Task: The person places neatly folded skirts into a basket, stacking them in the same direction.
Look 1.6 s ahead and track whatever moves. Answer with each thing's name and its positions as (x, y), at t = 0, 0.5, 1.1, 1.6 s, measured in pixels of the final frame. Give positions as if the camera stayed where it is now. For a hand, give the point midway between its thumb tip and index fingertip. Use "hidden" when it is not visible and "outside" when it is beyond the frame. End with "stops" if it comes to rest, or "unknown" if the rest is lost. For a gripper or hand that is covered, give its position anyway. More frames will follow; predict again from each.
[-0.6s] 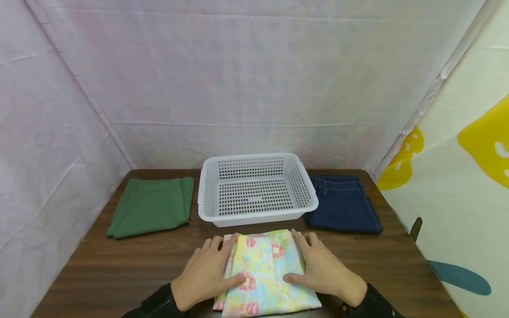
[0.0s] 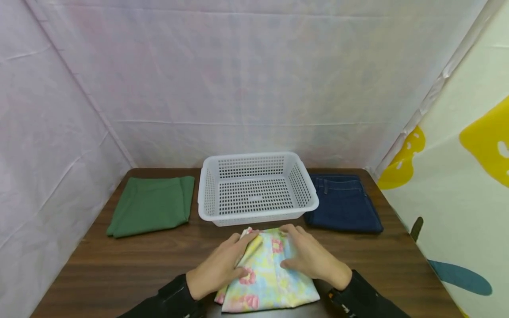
folded pastel floral skirt: (267, 269) (267, 268) (271, 262) (272, 239)
left hand: (252, 250) (253, 248) (253, 241) (250, 219)
right hand: (278, 245) (277, 244) (282, 236) (286, 212)

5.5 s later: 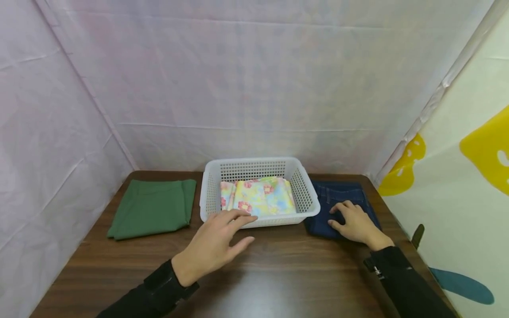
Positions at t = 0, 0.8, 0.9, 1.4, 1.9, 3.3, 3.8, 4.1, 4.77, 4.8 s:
folded dark blue denim skirt: (342, 209) (344, 233) (346, 236) (350, 247) (353, 254) (293, 268) (281, 271) stops
left hand: (253, 229) (297, 253) (300, 255) (320, 265) (333, 270) (266, 274) (253, 276) (246, 263) (258, 258) (258, 258)
right hand: (327, 217) (330, 227) (330, 229) (333, 244) (342, 254) (294, 260) (307, 246) (310, 244) (303, 243) (303, 243)

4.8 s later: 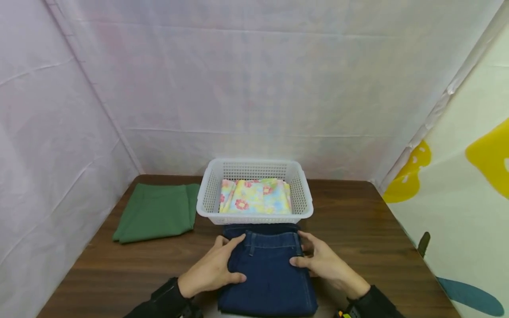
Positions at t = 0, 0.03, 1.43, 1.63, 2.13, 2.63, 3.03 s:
folded dark blue denim skirt: (266, 269) (266, 269) (266, 270) (266, 271) (268, 269) (272, 260) (273, 234)
left hand: (245, 253) (246, 253) (238, 245) (238, 246) (241, 247) (243, 241) (243, 218)
right hand: (292, 243) (292, 243) (287, 247) (286, 249) (293, 249) (298, 238) (300, 214)

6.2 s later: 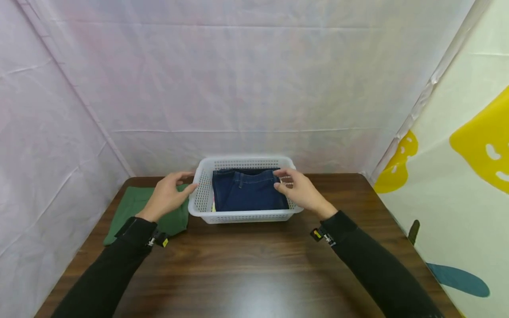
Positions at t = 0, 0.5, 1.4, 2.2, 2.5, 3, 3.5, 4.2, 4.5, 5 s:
folded green skirt: (149, 213) (151, 211) (161, 235) (186, 260) (199, 261) (234, 262) (259, 262) stops
left hand: (193, 180) (166, 201) (172, 232) (196, 259) (205, 260) (222, 264) (242, 264) (234, 250) (240, 254) (249, 254)
right hand: (272, 180) (257, 190) (231, 216) (209, 268) (222, 265) (251, 257) (274, 253) (285, 242) (282, 246) (270, 246)

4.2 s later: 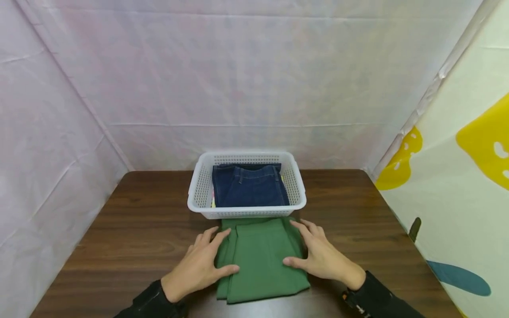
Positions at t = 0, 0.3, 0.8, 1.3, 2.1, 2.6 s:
folded green skirt: (261, 259) (261, 259) (261, 258) (262, 261) (261, 223) (256, 197)
left hand: (234, 247) (240, 251) (249, 251) (250, 251) (242, 217) (238, 190)
right hand: (285, 239) (282, 243) (270, 243) (272, 246) (275, 210) (270, 186)

